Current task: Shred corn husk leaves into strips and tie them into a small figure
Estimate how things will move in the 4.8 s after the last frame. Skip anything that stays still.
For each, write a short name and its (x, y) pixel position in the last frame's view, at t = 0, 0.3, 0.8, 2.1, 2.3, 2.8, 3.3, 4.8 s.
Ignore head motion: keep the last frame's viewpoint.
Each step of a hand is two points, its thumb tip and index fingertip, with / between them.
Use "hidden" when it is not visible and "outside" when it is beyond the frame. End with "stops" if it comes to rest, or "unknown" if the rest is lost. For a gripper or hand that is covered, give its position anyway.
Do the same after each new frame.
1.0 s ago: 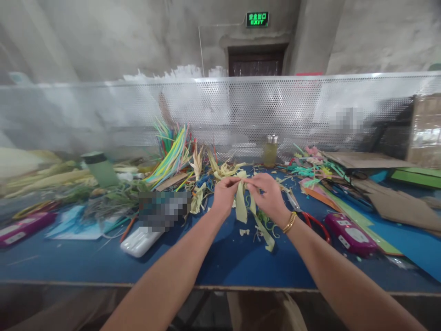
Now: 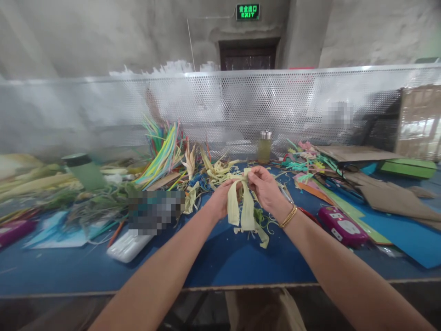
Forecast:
corn husk figure on a stalk: (241, 193) (241, 187) (232, 186) (235, 189) (234, 185) (232, 181) (231, 184) (237, 185)
left hand: (244, 186)/(242, 185) (242, 183)/(238, 182) (233, 178)/(233, 181) (238, 181)/(240, 183) (243, 185)/(242, 181) (244, 184)/(241, 178) (240, 180)/(238, 182) (234, 183)/(236, 182)
right hand: (248, 173)/(252, 174) (245, 176)/(249, 164) (241, 181)/(243, 175) (246, 182)/(245, 183) (246, 178)/(248, 182) (244, 178)/(247, 178) (241, 180)/(244, 183) (247, 175)/(249, 179)

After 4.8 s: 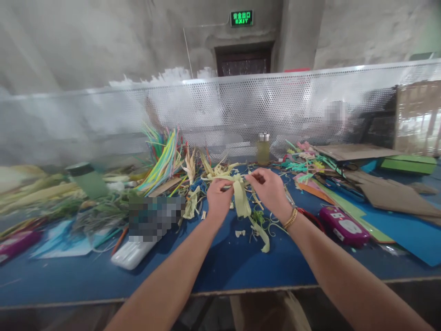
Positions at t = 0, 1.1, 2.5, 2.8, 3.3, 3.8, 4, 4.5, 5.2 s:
corn husk figure on a stalk: (238, 188) (225, 181) (235, 184) (231, 185) (229, 187) (233, 187) (233, 187) (234, 188) (238, 193)
right hand: (246, 178)/(249, 182) (237, 192)/(232, 187) (243, 182)/(240, 182) (237, 189)/(232, 185) (237, 192)/(231, 185) (271, 169)/(265, 170) (271, 170)/(266, 171) (269, 171)/(264, 173) (262, 176)/(258, 179)

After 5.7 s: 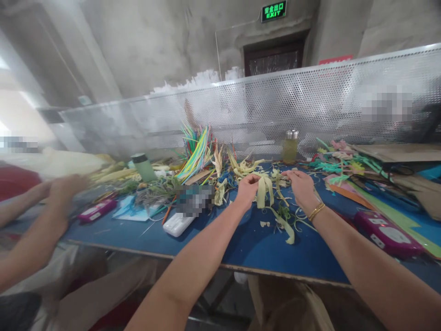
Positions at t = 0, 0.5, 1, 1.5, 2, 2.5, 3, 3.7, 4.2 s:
corn husk figure on a stalk: (264, 186) (265, 186) (265, 186) (267, 187) (271, 183) (267, 181) (266, 176) (266, 176) (258, 173)
left hand: (267, 182)/(262, 183) (266, 182)/(263, 178) (266, 184)/(265, 181) (268, 186)/(270, 184) (273, 183)/(271, 179) (268, 181)/(270, 180) (270, 181)/(269, 182) (272, 181)/(272, 181) (250, 167)/(247, 169)
right hand: (287, 172)/(283, 175) (280, 175)/(277, 179) (272, 179)/(267, 173) (270, 181)/(270, 182) (271, 179)/(272, 178) (272, 179)/(272, 179) (271, 181)/(271, 180) (270, 180)/(273, 174) (281, 175)/(282, 171)

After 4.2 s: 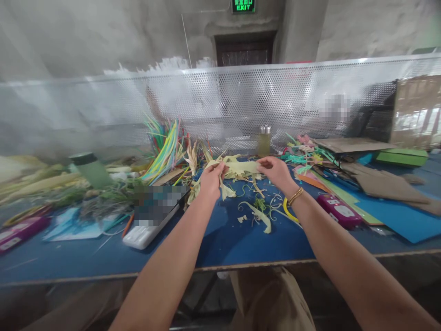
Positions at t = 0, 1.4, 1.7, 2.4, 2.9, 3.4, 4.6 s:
corn husk figure on a stalk: (234, 168) (200, 165) (211, 170) (214, 171) (215, 170) (216, 171) (234, 173)
left hand: (227, 162)/(223, 165) (199, 160)/(201, 158) (208, 161)/(210, 160) (214, 164)/(215, 162) (216, 165)/(216, 163) (217, 165)/(218, 164) (245, 176)/(243, 175)
right hand: (257, 168)/(258, 165) (236, 165)/(233, 164) (263, 201)/(264, 209) (253, 170)/(254, 173) (265, 166)/(268, 168) (260, 174)/(265, 177) (244, 174)/(246, 179)

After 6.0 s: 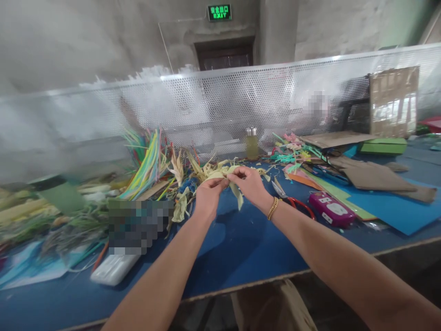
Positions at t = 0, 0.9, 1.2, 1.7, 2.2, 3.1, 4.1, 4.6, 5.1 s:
corn husk figure on a stalk: (227, 178) (229, 183) (227, 181) (226, 178) (229, 181) (227, 180) (218, 183) (220, 184) (222, 187)
left hand: (231, 181)/(227, 180) (235, 185)/(230, 190) (232, 182)/(229, 186) (235, 187)/(231, 186) (235, 185)/(231, 182) (229, 179)/(227, 181) (225, 180)/(221, 184) (233, 181)/(227, 183) (236, 188)/(231, 187)
right hand: (229, 175)/(233, 181) (229, 179)/(235, 184) (230, 175)/(235, 179) (232, 175)/(233, 178) (233, 173)/(234, 177) (237, 168)/(239, 173) (228, 185)/(232, 191) (230, 176)/(232, 180) (230, 178)/(234, 184)

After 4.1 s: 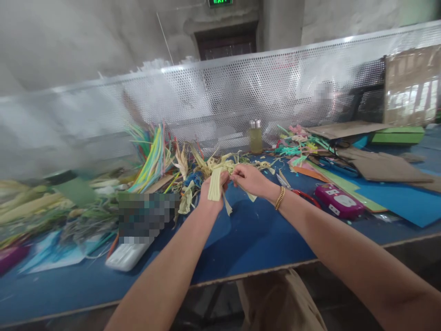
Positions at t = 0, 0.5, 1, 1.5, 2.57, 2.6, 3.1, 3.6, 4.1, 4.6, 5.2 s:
corn husk figure on a stalk: (221, 176) (224, 177) (225, 179) (222, 174) (228, 171) (227, 172) (229, 168) (234, 172) (228, 172) (230, 172) (227, 175)
left hand: (229, 172)/(224, 176) (236, 174)/(231, 176) (239, 181)/(235, 180) (228, 168)/(228, 171) (228, 167)/(231, 172) (227, 167)/(230, 171) (226, 170)/(226, 171) (233, 174)/(232, 183) (228, 173)/(229, 170) (228, 172)/(228, 175) (225, 172)/(223, 171)
right hand: (232, 177)/(236, 183) (233, 168)/(235, 173) (234, 171)/(237, 177) (233, 173)/(230, 176) (234, 170)/(233, 170) (234, 171)/(233, 170) (234, 170)/(237, 165) (240, 169)/(244, 179) (229, 172)/(235, 181) (234, 172)/(235, 180) (232, 173)/(230, 177)

